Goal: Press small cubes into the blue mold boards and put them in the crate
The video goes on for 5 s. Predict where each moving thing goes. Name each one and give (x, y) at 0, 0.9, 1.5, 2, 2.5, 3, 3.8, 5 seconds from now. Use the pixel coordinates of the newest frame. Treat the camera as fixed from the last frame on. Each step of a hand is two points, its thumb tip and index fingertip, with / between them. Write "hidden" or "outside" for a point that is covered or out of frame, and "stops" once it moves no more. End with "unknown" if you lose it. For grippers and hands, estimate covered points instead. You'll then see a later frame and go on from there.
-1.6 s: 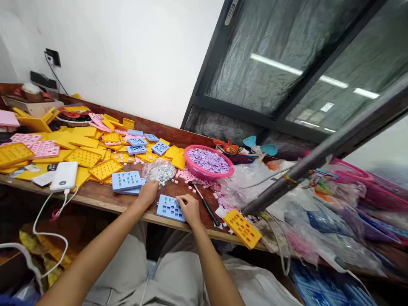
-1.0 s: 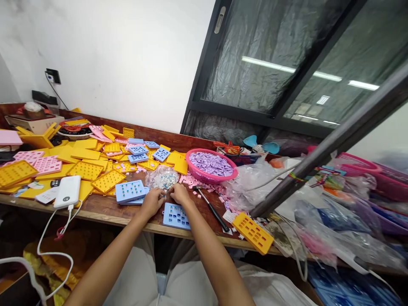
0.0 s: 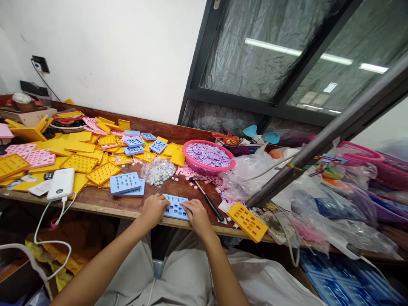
left hand: (168, 205)/(169, 208) (172, 221)/(174, 212) (155, 181)/(156, 184) (159, 187)/(162, 188) (171, 211)/(173, 212) (170, 211)/(172, 210) (153, 180)/(153, 182) (158, 188)/(161, 190)
right hand: (185, 207)/(179, 205) (180, 191)/(178, 186) (178, 177)/(177, 176) (178, 199)/(178, 197) (177, 204)/(174, 202) (178, 203)/(176, 205) (169, 218)/(174, 209) (186, 198)/(185, 198)

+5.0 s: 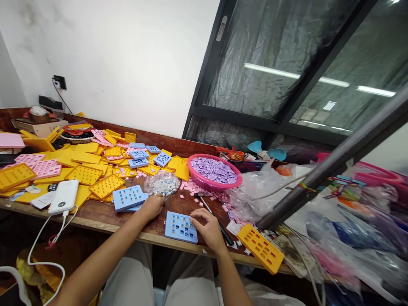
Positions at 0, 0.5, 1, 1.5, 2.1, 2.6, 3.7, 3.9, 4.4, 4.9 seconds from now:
left hand: (161, 203)/(165, 206) (175, 217)/(179, 212) (176, 225)/(180, 226) (178, 226)/(183, 226) (185, 241)/(186, 233) (180, 245)/(183, 235) (163, 198)/(163, 199) (165, 201)/(165, 200) (169, 203)/(172, 200) (181, 211)/(181, 207)
right hand: (192, 217)/(190, 217) (191, 229)/(188, 225) (189, 228)/(187, 224) (191, 227)/(187, 228) (189, 231)/(186, 227) (189, 234)/(185, 227) (168, 202)/(168, 200) (173, 206)/(172, 204) (193, 223)/(194, 217) (199, 225)/(196, 222)

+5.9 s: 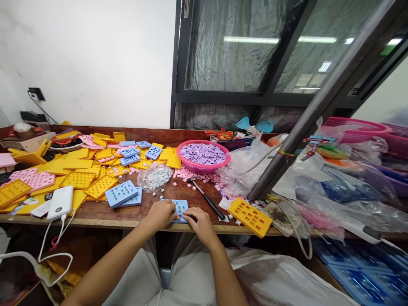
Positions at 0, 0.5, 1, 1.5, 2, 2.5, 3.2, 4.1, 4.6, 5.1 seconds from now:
left hand: (178, 217)/(173, 213) (179, 217)/(176, 215) (180, 215)/(176, 213) (180, 213)/(178, 212) (182, 230)/(180, 214) (158, 200)/(160, 199) (164, 198)/(168, 198) (160, 206)/(163, 203) (156, 206)/(160, 204) (158, 205)/(162, 200)
right hand: (185, 215)/(181, 216) (188, 214)/(184, 218) (186, 218)/(183, 216) (188, 225)/(183, 215) (187, 217)/(185, 211) (160, 198)/(159, 197) (194, 204)/(189, 205) (178, 213)/(177, 213) stops

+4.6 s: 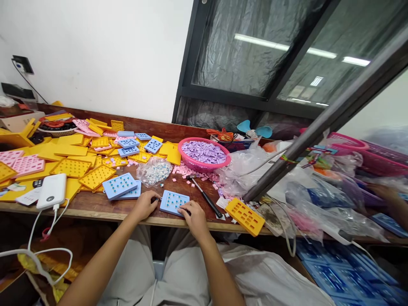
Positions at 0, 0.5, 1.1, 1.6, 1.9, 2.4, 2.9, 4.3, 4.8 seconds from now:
blue mold board: (175, 203) (175, 204) (174, 203) (178, 206) (164, 180) (124, 179) stops
blue mold board: (128, 143) (128, 143) (128, 143) (128, 143) (128, 143) (128, 143) (132, 141) (165, 209) (179, 206)
left hand: (156, 201)/(161, 199) (159, 201)/(163, 196) (159, 201)/(163, 198) (172, 219)/(174, 191) (159, 195)/(156, 170) (123, 187)/(121, 171) (132, 151)/(129, 142) (164, 220)/(153, 213) (181, 195)/(175, 197)
right hand: (181, 208)/(178, 209) (181, 207)/(179, 209) (180, 217)/(175, 210) (188, 207)/(194, 196) (200, 205)/(203, 197) (161, 207)/(156, 205) (171, 186)/(168, 181) (177, 182)/(176, 181) (183, 172)/(183, 178)

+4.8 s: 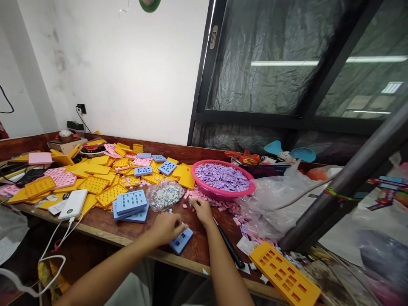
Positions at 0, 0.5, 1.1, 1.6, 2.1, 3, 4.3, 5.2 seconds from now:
blue mold board: (179, 238) (178, 228) (178, 228) (179, 226) (179, 226) (180, 229) (169, 225) (166, 218)
left hand: (185, 225)/(179, 226) (174, 210)/(173, 210) (173, 211)/(176, 206) (177, 215)/(176, 214) (177, 215)/(179, 216) (178, 220)/(177, 220) (176, 221)/(175, 218) (174, 199)/(178, 195)
right hand: (190, 198)/(191, 205) (185, 202)/(185, 206) (184, 218)/(178, 213) (180, 215)/(176, 214) (181, 217)/(178, 215) (181, 218)/(180, 218) (179, 228)/(178, 217) (173, 180)/(172, 178)

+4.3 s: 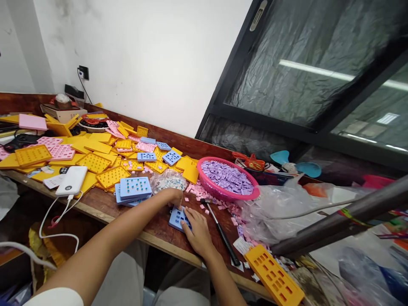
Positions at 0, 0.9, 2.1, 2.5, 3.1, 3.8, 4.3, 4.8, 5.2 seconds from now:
blue mold board: (171, 157) (171, 157) (179, 156) (195, 190) (201, 204) (205, 210) stops
left hand: (179, 212)/(178, 209) (179, 190)/(183, 187) (179, 185)/(176, 175) (173, 181)/(175, 180) (172, 191)/(173, 184) (171, 199)/(174, 197) (167, 204)/(171, 204) unknown
right hand: (183, 220)/(182, 209) (180, 171)/(178, 169) (177, 157)/(177, 154) (191, 190)/(188, 184) (188, 210)/(187, 205) (177, 204)/(173, 201) (181, 206)/(179, 204) (185, 215)/(181, 214) (181, 219)/(180, 220)

